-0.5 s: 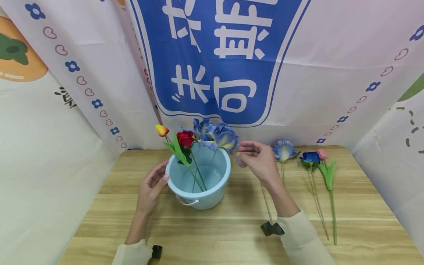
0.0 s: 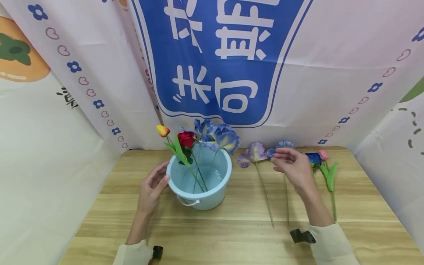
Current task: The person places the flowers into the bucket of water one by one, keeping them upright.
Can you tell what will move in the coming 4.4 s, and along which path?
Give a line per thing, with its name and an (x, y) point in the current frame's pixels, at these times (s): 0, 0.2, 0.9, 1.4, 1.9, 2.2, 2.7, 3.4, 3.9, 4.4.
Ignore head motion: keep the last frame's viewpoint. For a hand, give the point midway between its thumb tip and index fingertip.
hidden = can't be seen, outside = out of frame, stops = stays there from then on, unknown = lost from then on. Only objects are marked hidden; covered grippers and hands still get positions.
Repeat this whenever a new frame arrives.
dark blue rose: (314, 159) (314, 159) (314, 159) (314, 159) (311, 160) (310, 158) (306, 146) (291, 125) (279, 112) (259, 99)
right hand: (268, 155) (283, 159) (310, 173) (312, 180) (310, 182) (309, 181) (303, 172) (286, 155) (272, 145) (252, 135)

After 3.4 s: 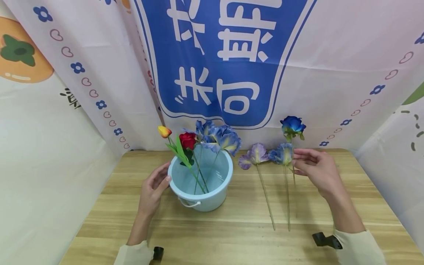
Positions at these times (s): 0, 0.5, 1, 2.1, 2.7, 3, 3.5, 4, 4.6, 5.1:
dark blue rose: (293, 127) (281, 114) (261, 101) (226, 86) (205, 104) (200, 109) (196, 115) (191, 122) stops
right hand: (287, 156) (273, 146) (253, 136) (216, 124) (200, 136) (197, 140) (194, 144) (192, 147) (202, 145) (230, 146)

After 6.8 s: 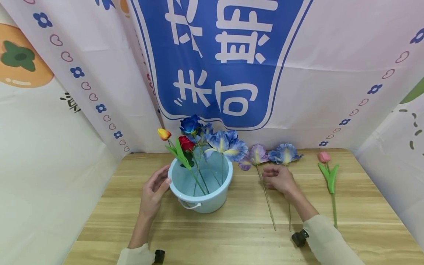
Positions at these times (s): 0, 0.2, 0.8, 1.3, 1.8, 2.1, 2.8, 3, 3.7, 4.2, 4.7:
light purple iris flower: (256, 155) (256, 155) (257, 153) (263, 144) (262, 128) (261, 118) (241, 100) (237, 96) (219, 92) (209, 102) (206, 112)
right hand: (256, 174) (256, 176) (256, 177) (259, 168) (260, 158) (257, 150) (237, 135) (231, 131) (211, 127) (204, 136) (202, 143)

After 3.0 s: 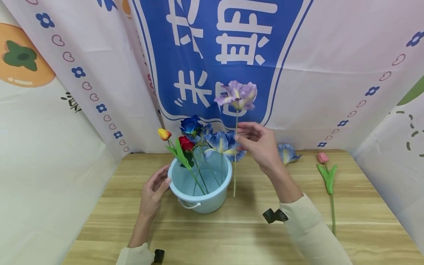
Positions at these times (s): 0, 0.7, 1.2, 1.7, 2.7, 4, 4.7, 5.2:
light purple iris flower: (237, 97) (219, 93) (210, 102) (206, 112) (210, 126) stops
right hand: (230, 131) (211, 128) (204, 136) (202, 143) (209, 147) (268, 156) (311, 172) (326, 182)

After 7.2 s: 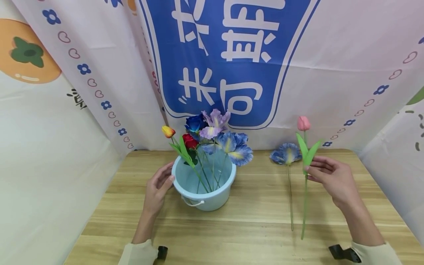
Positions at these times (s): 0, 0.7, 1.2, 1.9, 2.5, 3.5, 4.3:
pink tulip with green leaves: (307, 157) (284, 142) (256, 123) (224, 108) (199, 127) (197, 148) (197, 150)
right hand: (300, 163) (277, 152) (250, 133) (217, 118) (195, 135) (193, 154) (196, 156)

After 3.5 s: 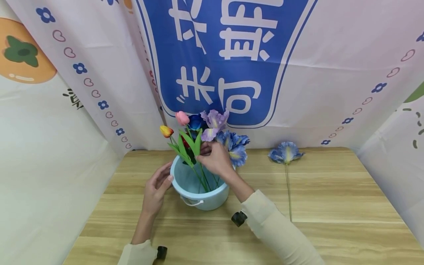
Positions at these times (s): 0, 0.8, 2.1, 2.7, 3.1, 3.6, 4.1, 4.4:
right hand: (191, 154) (195, 156) (248, 160) (280, 164) (285, 169) (282, 174) (278, 175) (276, 175)

